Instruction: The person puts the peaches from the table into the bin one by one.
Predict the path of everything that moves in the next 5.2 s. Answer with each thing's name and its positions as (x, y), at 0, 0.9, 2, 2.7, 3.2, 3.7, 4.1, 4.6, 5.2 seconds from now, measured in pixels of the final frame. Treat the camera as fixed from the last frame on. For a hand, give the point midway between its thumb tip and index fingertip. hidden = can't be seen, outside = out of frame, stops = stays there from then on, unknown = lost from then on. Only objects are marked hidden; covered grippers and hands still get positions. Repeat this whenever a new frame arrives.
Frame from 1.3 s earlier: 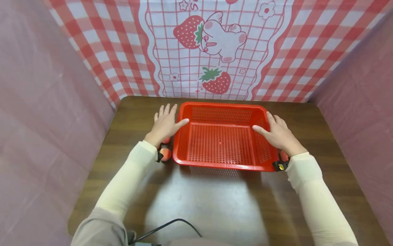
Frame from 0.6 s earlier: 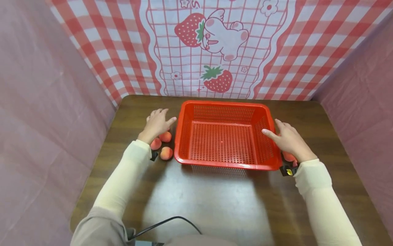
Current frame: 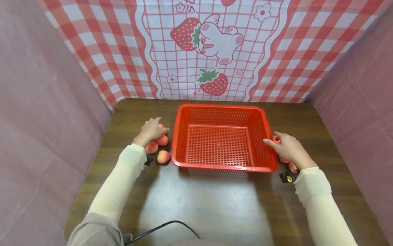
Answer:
pink peach: (161, 128) (161, 128) (162, 131) (161, 129) (158, 132) (157, 129) (160, 119) (167, 108) (183, 98)
left hand: (169, 123) (166, 127) (167, 131) (162, 123) (163, 134) (161, 131) (163, 123) (172, 109) (187, 99)
right hand: (271, 136) (272, 145) (272, 142) stops

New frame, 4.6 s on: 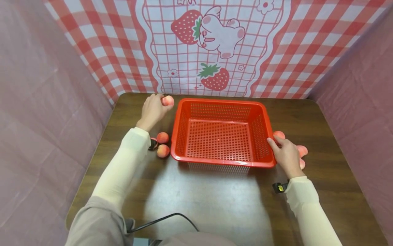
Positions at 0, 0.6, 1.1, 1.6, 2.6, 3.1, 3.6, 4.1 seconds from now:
pink peach: (168, 102) (183, 93) (195, 95) (200, 102) (200, 119) (199, 122) stops
left hand: (173, 103) (188, 93) (199, 95) (204, 104) (202, 119) (200, 122) (201, 121) (206, 116)

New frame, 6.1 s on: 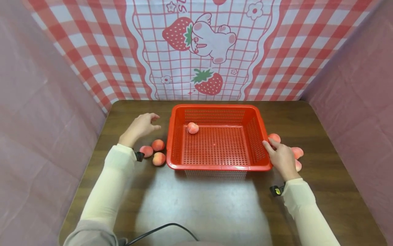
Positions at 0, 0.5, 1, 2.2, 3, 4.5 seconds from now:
pink peach: (158, 145) (158, 145) (159, 146) (159, 143) (156, 127) (167, 107)
left hand: (165, 123) (166, 137) (165, 142) (163, 141) (161, 125) (171, 107)

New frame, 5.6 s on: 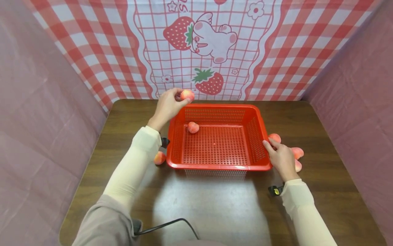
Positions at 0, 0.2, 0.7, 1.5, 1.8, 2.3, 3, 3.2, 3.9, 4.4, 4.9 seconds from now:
pink peach: (187, 96) (192, 98) (200, 103) (203, 116) (204, 119) (204, 124) (204, 127) stops
left hand: (191, 96) (196, 97) (204, 103) (208, 116) (208, 119) (209, 124) (207, 128) (207, 127) (208, 119) (205, 114) (197, 107)

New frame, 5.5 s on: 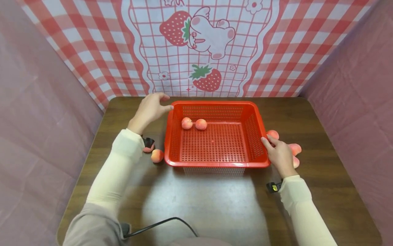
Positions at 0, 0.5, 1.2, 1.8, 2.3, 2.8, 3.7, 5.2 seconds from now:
pink peach: (148, 148) (148, 148) (148, 148) (149, 146) (146, 146) (147, 146) (146, 137) (158, 115)
left hand: (176, 103) (164, 112) (160, 128) (156, 140) (152, 144) (152, 144) (151, 135) (162, 113)

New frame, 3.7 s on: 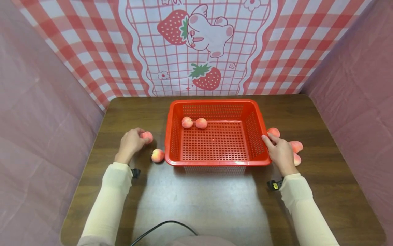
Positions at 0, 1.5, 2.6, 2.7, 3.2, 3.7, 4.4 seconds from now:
pink peach: (146, 137) (157, 115) (180, 103) (183, 102) (190, 100) (197, 102) (206, 105)
left hand: (151, 135) (162, 113) (185, 101) (187, 100) (195, 99) (202, 100) (211, 103)

